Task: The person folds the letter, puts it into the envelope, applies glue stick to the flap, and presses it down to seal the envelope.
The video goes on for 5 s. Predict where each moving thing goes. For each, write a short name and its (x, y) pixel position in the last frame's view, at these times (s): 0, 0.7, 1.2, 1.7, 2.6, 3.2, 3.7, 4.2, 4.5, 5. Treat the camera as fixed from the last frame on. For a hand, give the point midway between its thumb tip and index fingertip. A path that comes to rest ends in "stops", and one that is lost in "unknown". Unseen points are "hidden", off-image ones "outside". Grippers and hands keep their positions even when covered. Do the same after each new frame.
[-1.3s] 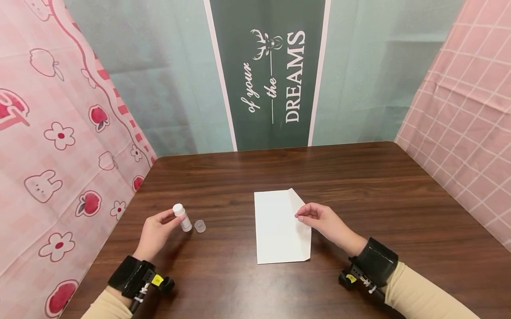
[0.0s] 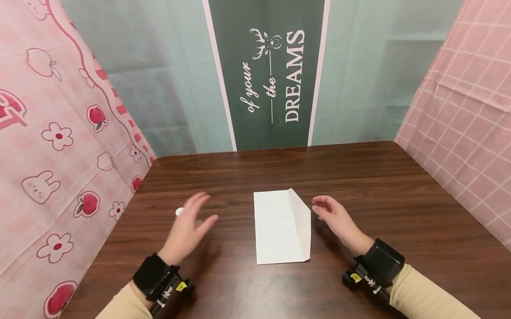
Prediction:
left hand: (216, 208) (274, 231) (274, 231) (275, 231) (280, 234) stops
right hand: (319, 205) (314, 214) (300, 223) (292, 238) (285, 215) (288, 227) (294, 246) (294, 241) (289, 230) (286, 218)

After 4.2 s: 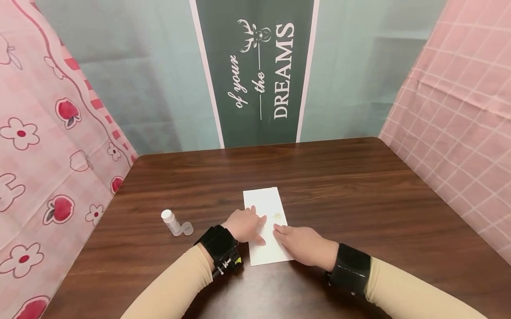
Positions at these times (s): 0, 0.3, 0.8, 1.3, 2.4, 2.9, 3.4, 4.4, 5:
left hand: (271, 232) (271, 232) (271, 232) (271, 231) (270, 231) (268, 230) (260, 228) (206, 206) (172, 212)
right hand: (287, 240) (281, 229) (278, 217) (280, 227) (287, 247) stops

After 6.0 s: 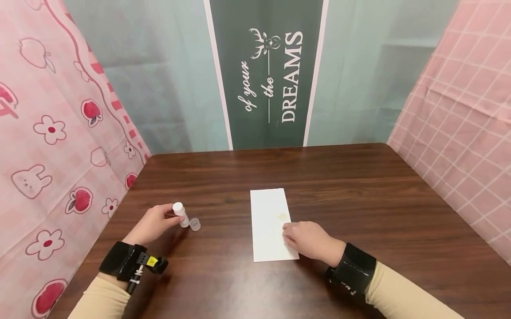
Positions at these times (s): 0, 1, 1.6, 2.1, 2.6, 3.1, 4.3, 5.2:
white glue stick: (181, 215) (222, 201) (249, 194) (264, 193) (266, 193) (265, 196) (266, 198) (266, 201)
left hand: (186, 218) (230, 205) (258, 196) (272, 193) (271, 193) (271, 196) (272, 199) (271, 200)
right hand: (295, 244) (291, 241) (279, 212) (280, 202) (281, 204) (283, 205) (280, 211) (279, 214)

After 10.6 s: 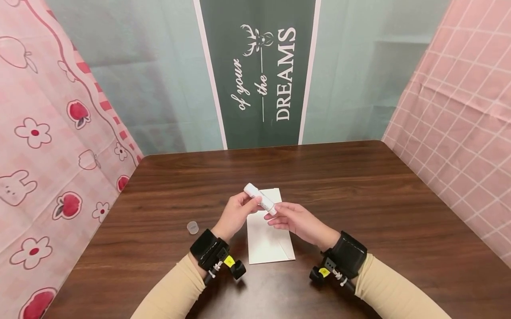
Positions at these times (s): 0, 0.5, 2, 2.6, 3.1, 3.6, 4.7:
white glue stick: (260, 198) (262, 199) (262, 199) (264, 200) (250, 205) (266, 213) (277, 213)
left hand: (268, 200) (270, 199) (269, 200) (270, 200) (257, 206) (273, 220) (199, 214)
right hand: (276, 213) (277, 212) (278, 215) (279, 215) (274, 216) (269, 221) (280, 221)

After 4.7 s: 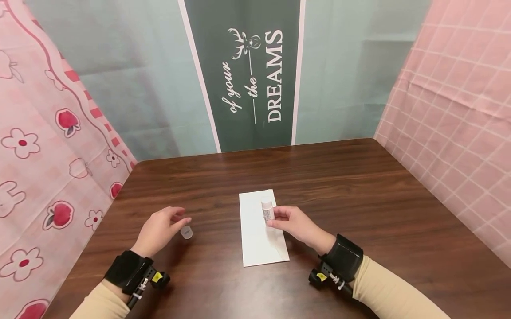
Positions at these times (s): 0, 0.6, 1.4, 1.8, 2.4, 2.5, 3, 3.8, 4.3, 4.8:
white glue stick: (268, 214) (270, 216) (271, 217) (268, 215) (266, 215) (266, 215) (266, 215) (266, 216) (255, 218) (192, 215)
clear plastic glue cap: (187, 232) (186, 232) (189, 222) (207, 202) (247, 201) (251, 201) (258, 200) (261, 207) (250, 210) (187, 207)
left hand: (190, 218) (192, 234) (192, 224) (214, 205) (254, 204) (257, 204) (265, 203) (269, 214) (257, 214) (194, 209)
right hand: (272, 222) (273, 223) (274, 223) (271, 223) (269, 223) (269, 223) (270, 225) (270, 226) (263, 228) (263, 237)

